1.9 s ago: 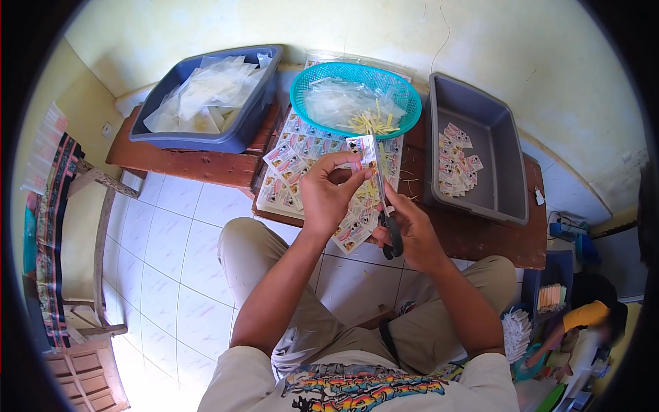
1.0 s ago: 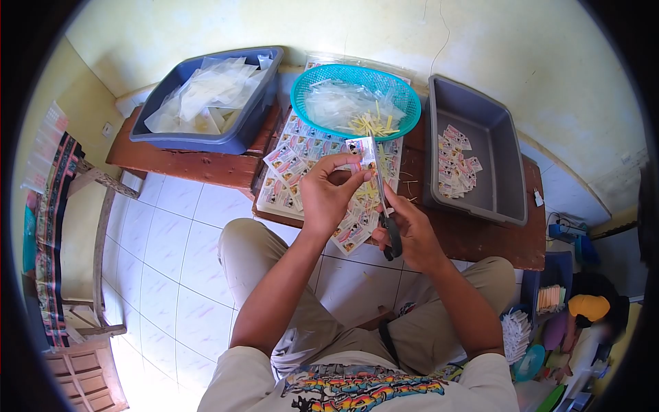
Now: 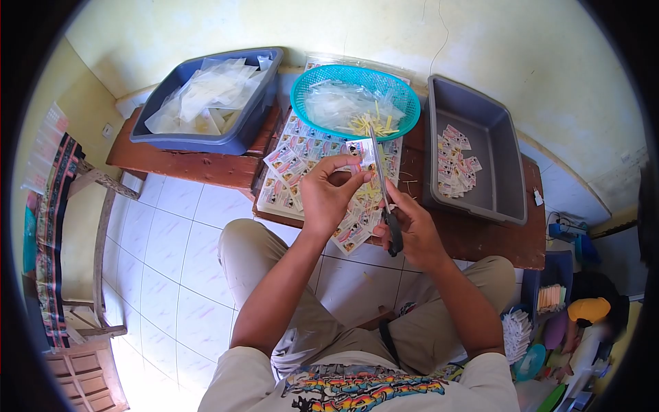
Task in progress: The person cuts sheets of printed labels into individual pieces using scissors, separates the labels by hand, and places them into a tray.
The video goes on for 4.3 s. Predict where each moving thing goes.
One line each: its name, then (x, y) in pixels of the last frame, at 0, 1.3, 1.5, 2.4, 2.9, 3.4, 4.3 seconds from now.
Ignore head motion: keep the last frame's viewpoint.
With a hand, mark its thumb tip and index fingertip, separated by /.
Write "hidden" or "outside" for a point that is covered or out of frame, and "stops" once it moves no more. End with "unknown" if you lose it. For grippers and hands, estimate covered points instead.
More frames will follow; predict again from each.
black-handled scissors: (385, 198) (387, 202) (385, 203) (387, 213) stops
small printed label piece: (361, 156) (367, 165) (373, 170) (460, 175) (470, 154) (463, 150) (461, 162)
left hand: (363, 174)/(354, 159) (353, 175)/(360, 161) (357, 178)/(366, 166) (453, 193)/(465, 164) (460, 164)/(474, 138) (451, 157)/(464, 138) (453, 171)/(462, 149)
right hand: (373, 230)/(385, 179) (388, 228)/(386, 196) (383, 229)/(385, 195) (472, 183)/(468, 163) (481, 161)/(477, 145) (472, 159)/(470, 144) (471, 171)/(471, 154)

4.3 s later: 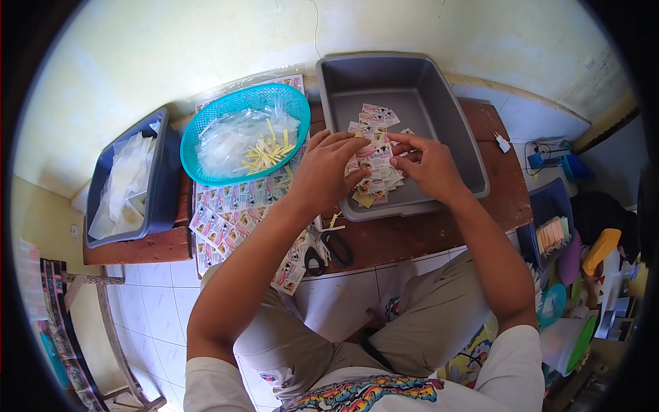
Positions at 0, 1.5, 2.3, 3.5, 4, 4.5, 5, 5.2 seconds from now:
black-handled scissors: (319, 239) (319, 239) (319, 239) (310, 224) (300, 251) (310, 264) (299, 259) (299, 257)
left hand: (366, 172)/(368, 142) (239, 229)/(229, 210) (253, 253)/(242, 231) (255, 252)/(238, 230) (248, 253)/(228, 233) (248, 250)/(228, 231) (260, 252)/(240, 231) (260, 252)/(240, 232)
right hand: (392, 161)/(388, 137) (269, 237)/(254, 212) (270, 250)/(258, 239) (321, 259)/(309, 222) (300, 294)/(293, 244) (300, 292)/(294, 250) (290, 288)/(286, 250) (289, 285)/(285, 248)

